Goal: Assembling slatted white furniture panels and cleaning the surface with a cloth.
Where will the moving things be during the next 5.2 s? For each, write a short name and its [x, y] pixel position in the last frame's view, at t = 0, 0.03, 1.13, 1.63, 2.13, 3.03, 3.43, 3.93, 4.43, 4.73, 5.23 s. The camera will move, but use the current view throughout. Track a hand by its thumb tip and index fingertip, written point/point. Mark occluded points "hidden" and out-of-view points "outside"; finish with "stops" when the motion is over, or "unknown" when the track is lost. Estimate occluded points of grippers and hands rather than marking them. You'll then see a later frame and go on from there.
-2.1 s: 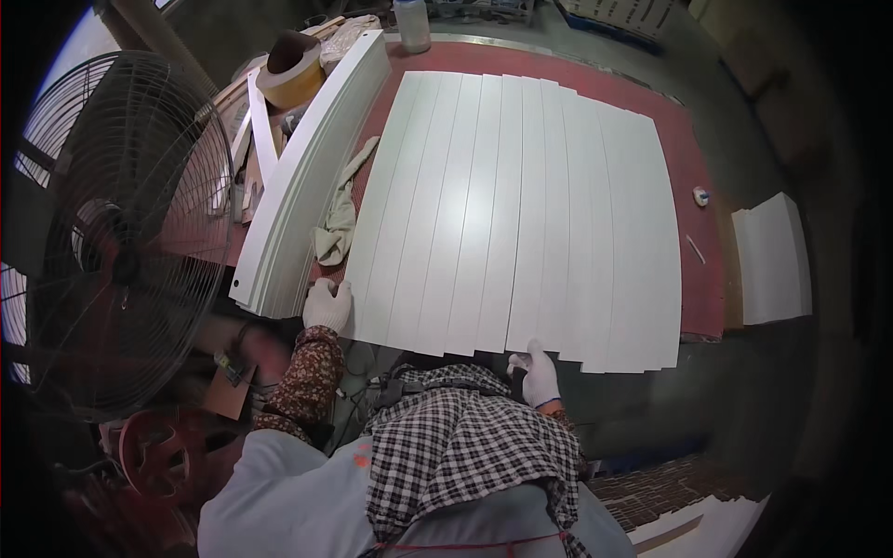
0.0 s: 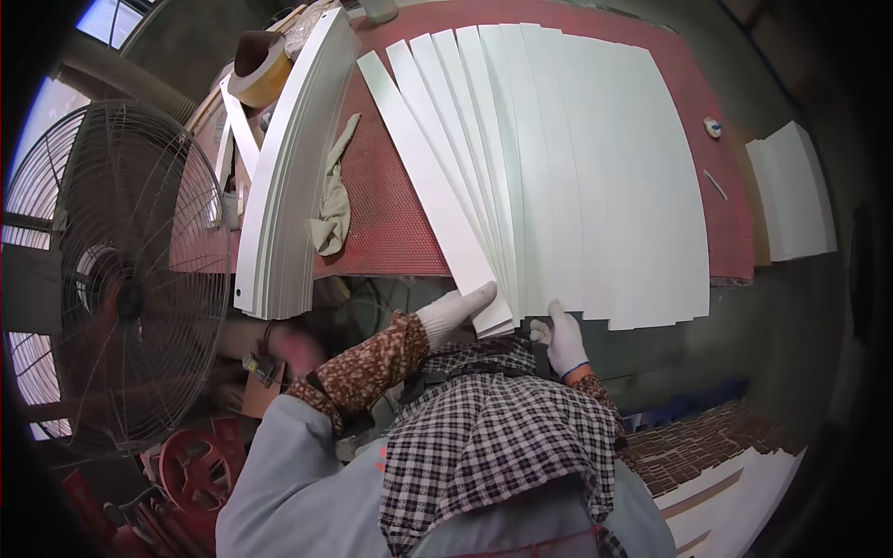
bunch of white slats: [467, 174] [470, 172] [399, 191] [404, 185] [404, 174] [409, 182] [414, 181] [430, 167] [453, 165] [441, 168] [441, 173]
left hand: [493, 283]/[493, 293] [500, 284]/[496, 296] [408, 317]/[428, 309] [421, 280]/[400, 277] [435, 299]/[402, 286] [424, 308]/[432, 296] [423, 307]/[428, 292] [431, 280]/[437, 274] [438, 279]/[432, 280] [420, 273]/[426, 271] [405, 278]/[409, 277]
right hand: [554, 301]/[541, 307] [554, 301]/[541, 307] [419, 325]/[448, 326] [429, 317]/[426, 322] [419, 320]/[412, 310] [433, 318]/[438, 316] [427, 318]/[437, 310] [439, 290]/[449, 281] [463, 296]/[492, 291] [468, 293]/[477, 294] [482, 303]/[502, 301]

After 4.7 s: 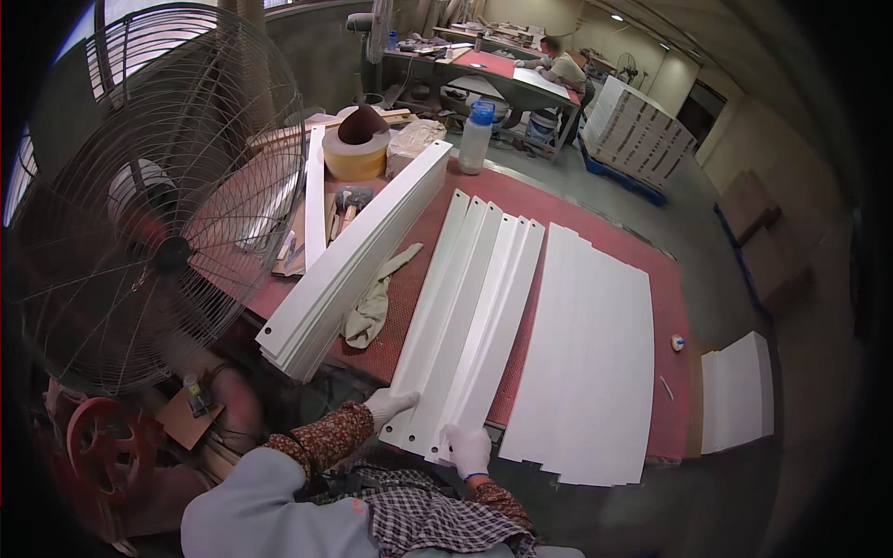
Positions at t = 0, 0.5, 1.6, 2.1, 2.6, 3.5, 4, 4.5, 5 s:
bunch of white slats: [470, 321] [469, 325] [462, 325] [464, 323] [466, 327] [463, 331] stops
left hand: [418, 395]/[417, 396] [403, 394]/[400, 394] [379, 390]/[377, 391] [381, 392]/[378, 386] [380, 393]/[375, 390] [377, 390]/[374, 389] [365, 380]/[362, 379] [380, 391]/[376, 390] [378, 389]/[376, 383]
right hand: [451, 426]/[455, 430] [459, 438]/[472, 442] [468, 448]/[481, 445] [468, 458]/[496, 457] [471, 457]/[465, 463] [476, 454]/[478, 454] [460, 440]/[462, 438] [481, 445]/[477, 445] [480, 439]/[478, 444]

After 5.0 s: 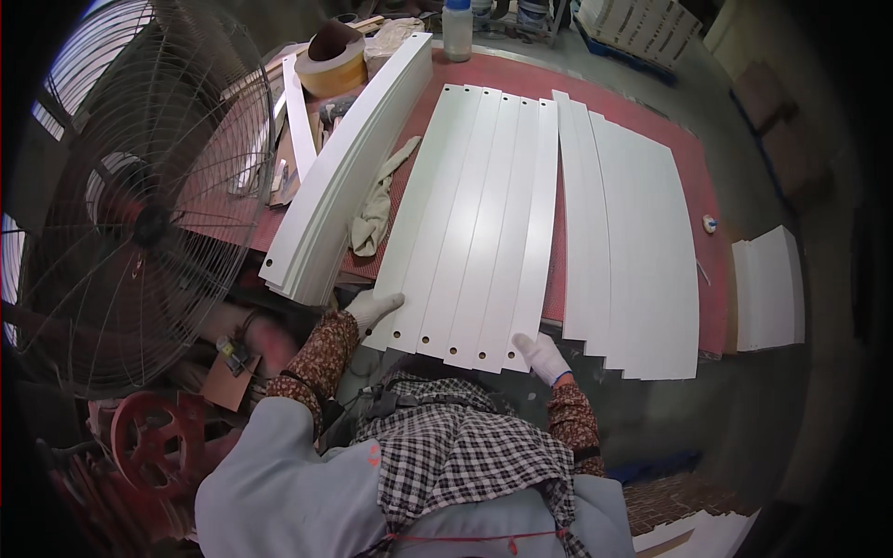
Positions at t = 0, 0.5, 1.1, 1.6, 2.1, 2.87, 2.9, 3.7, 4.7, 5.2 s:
left hand: [401, 298]/[400, 292] [399, 315]/[393, 312] [393, 308]/[387, 302] [400, 354]/[374, 294] [389, 357]/[376, 297] [396, 353]/[381, 290] [396, 353]/[382, 290] [418, 362]/[410, 299] [418, 274]/[385, 249] [415, 270]/[387, 244]
right hand: [516, 336]/[514, 342] [523, 328]/[527, 329] [515, 324]/[520, 324] [469, 372]/[489, 326] [464, 378]/[478, 329] [448, 366]/[452, 323] [445, 366]/[449, 323] [498, 374]/[514, 331] [522, 305]/[546, 285] [519, 308]/[532, 305]

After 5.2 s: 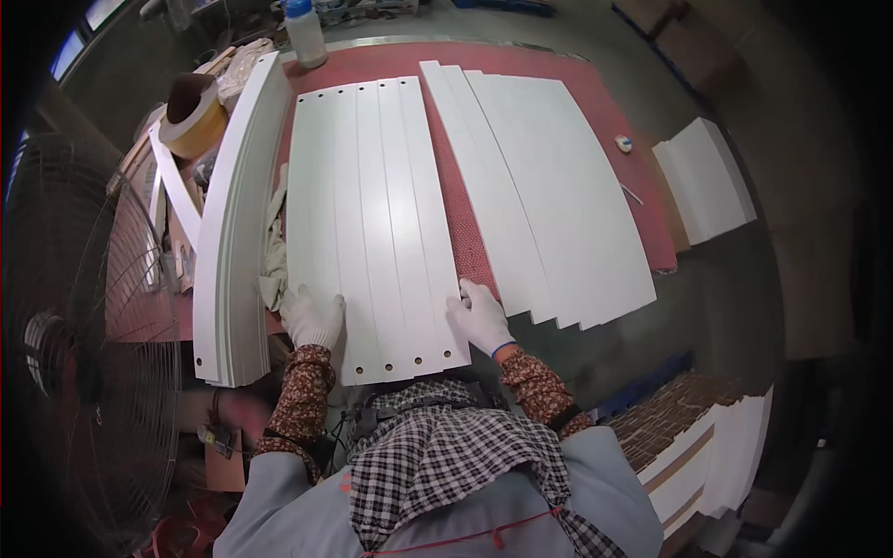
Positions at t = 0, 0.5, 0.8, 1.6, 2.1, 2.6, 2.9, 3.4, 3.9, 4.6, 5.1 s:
bunch of white slats: [530, 193] [534, 199] [524, 205] [538, 207] [545, 211] [548, 207] [540, 204] [514, 230] [504, 229] [521, 216] [525, 215]
left hand: [336, 302]/[300, 287] [513, 310]/[481, 307] [482, 301]/[465, 307] [548, 299]/[531, 304] [577, 296]/[562, 298] [603, 287]/[590, 293] [604, 284]/[595, 288] [523, 335]/[533, 327] [531, 331]/[520, 316] [553, 317]/[549, 311] [548, 329]/[529, 318]
right hand: [451, 302]/[464, 291] [577, 345]/[572, 347] [601, 324]/[595, 327] [601, 319]/[596, 320] [600, 318]/[596, 317] [601, 327]/[595, 326] [597, 328]/[590, 328] [582, 339]/[564, 322] [552, 337]/[537, 344] [555, 327]/[546, 320] [552, 312]/[545, 305]

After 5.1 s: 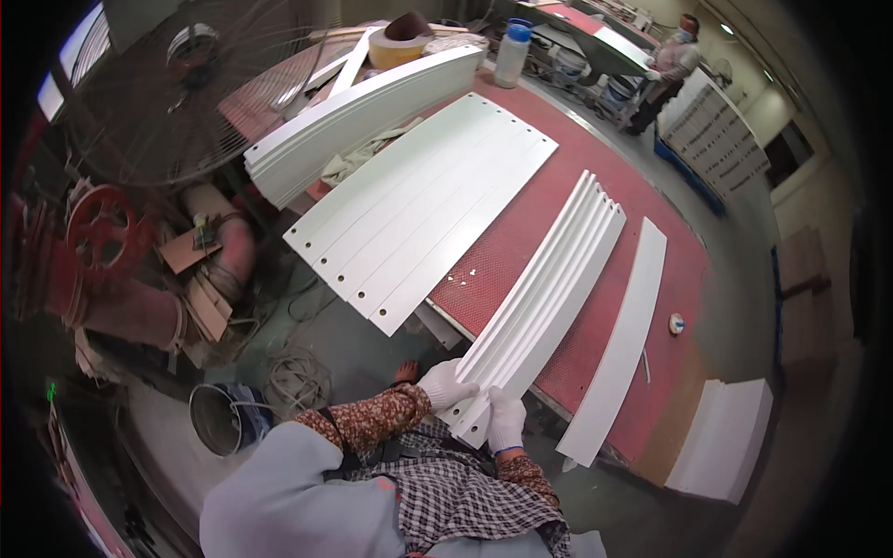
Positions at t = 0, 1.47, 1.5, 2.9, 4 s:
bunch of white slats: [547, 304] [533, 299] [536, 300] [533, 306] [525, 284]
left hand: [477, 394]/[474, 376] [437, 339]/[432, 335] [437, 339]/[432, 335] [427, 350]/[425, 323] [394, 342]/[407, 345]
right hand: [495, 389]/[496, 384] [514, 416]/[530, 419] [516, 417]/[531, 420] [530, 418]/[540, 408] [549, 372]/[561, 375]

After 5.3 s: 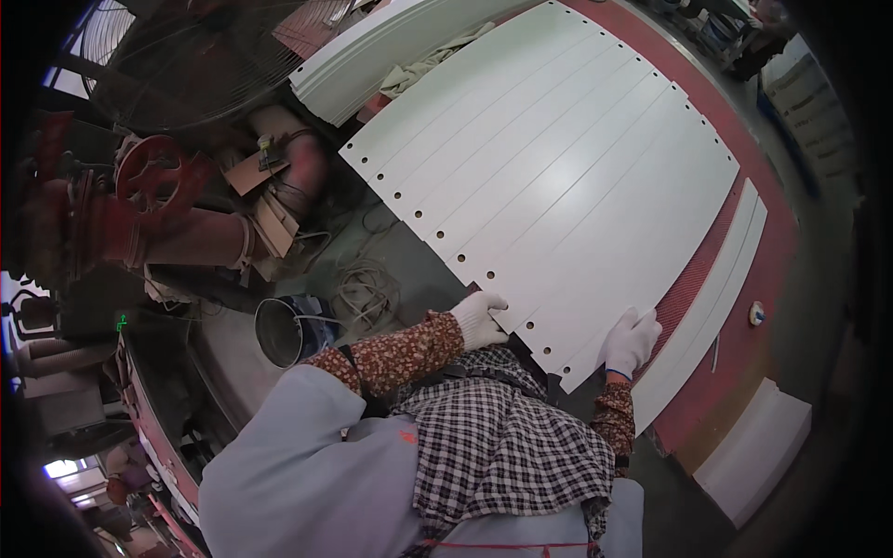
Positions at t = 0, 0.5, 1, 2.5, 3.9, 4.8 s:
left hand: [501, 301]/[509, 302] [503, 292]/[519, 290] [492, 276]/[505, 277] [505, 299]/[514, 299] [490, 279]/[501, 280] [522, 320]/[530, 324]

